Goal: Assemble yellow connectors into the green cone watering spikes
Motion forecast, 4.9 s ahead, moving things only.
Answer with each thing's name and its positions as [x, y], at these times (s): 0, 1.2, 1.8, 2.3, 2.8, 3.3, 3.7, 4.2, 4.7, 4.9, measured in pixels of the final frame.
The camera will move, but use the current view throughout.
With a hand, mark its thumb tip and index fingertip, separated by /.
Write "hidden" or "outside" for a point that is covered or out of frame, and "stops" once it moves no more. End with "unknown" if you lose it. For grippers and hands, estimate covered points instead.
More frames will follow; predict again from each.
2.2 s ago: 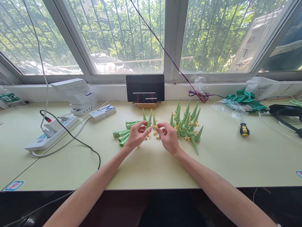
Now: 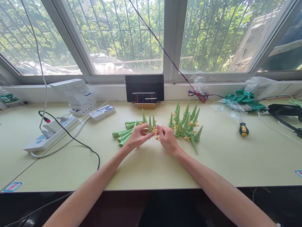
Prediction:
right hand: [157, 125]/[161, 137] [157, 125]/[160, 138] [155, 127]/[155, 128] [154, 128]/[156, 132] [155, 127]/[159, 135] [156, 126]/[161, 138] [157, 125]/[159, 138] [155, 128]/[155, 131] [155, 127]/[157, 133] [156, 127]/[158, 134]

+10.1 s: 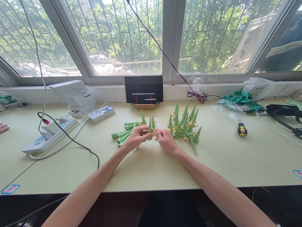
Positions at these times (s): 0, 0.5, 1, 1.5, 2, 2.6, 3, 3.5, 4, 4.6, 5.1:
right hand: [155, 128]/[161, 139] [152, 130]/[154, 136] [153, 131]/[154, 137] [154, 131]/[156, 138] [154, 130]/[158, 140] [152, 131]/[159, 138] [152, 131]/[159, 139] [154, 128]/[155, 137] [154, 131]/[156, 138] stops

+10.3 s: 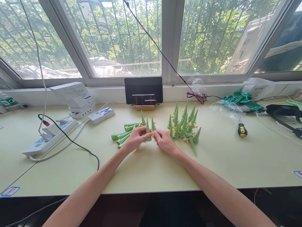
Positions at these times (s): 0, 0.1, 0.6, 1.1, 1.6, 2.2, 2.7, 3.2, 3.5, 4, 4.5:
green cone watering spike: [148, 129] [148, 129] [148, 129] [148, 130] [149, 131] [148, 130] [149, 130] [148, 129] [147, 127] [152, 132] [156, 134]
left hand: [154, 133]/[153, 135] [154, 133]/[154, 134] [154, 134]/[153, 134] [155, 136]/[154, 135] [155, 137]/[153, 135] [155, 136]/[153, 136] [154, 135]/[153, 135] [154, 133]/[154, 131] [152, 130]/[152, 129] [154, 134]/[152, 137] [154, 134]/[155, 132]
right hand: [154, 132]/[157, 140] [154, 132]/[157, 140] [153, 132]/[157, 139] [153, 132]/[158, 138] [153, 132]/[159, 138] [153, 132]/[159, 138] [153, 132]/[158, 138] [155, 129]/[156, 138] [156, 128]/[158, 138] [152, 132]/[154, 129] [159, 128]/[158, 132]

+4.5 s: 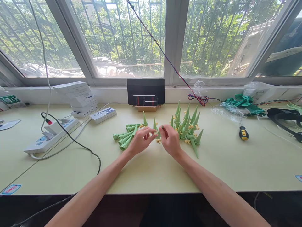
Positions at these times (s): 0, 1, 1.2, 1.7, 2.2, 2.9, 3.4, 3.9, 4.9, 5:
green cone watering spike: [159, 134] [164, 128] stops
green cone watering spike: [135, 129] [135, 129] [135, 129] [135, 129] [135, 129] [135, 129] [135, 130] [135, 131] [136, 117] [139, 120]
left hand: [156, 135]/[157, 133] [154, 133]/[156, 135] [154, 133]/[156, 134] [153, 132]/[155, 133] [145, 126]/[147, 126] [151, 135]/[154, 134] [141, 131]/[142, 132] [137, 134]/[134, 136] [137, 125]/[136, 124] [140, 128]/[138, 127]
right hand: [161, 128]/[160, 133] [163, 127]/[161, 129] [163, 127]/[162, 122] [157, 137]/[156, 139] [158, 140]/[156, 138] [156, 140]/[155, 141] [155, 141]/[154, 144] [154, 141]/[152, 142] [157, 140]/[154, 132] [157, 140]/[154, 134]

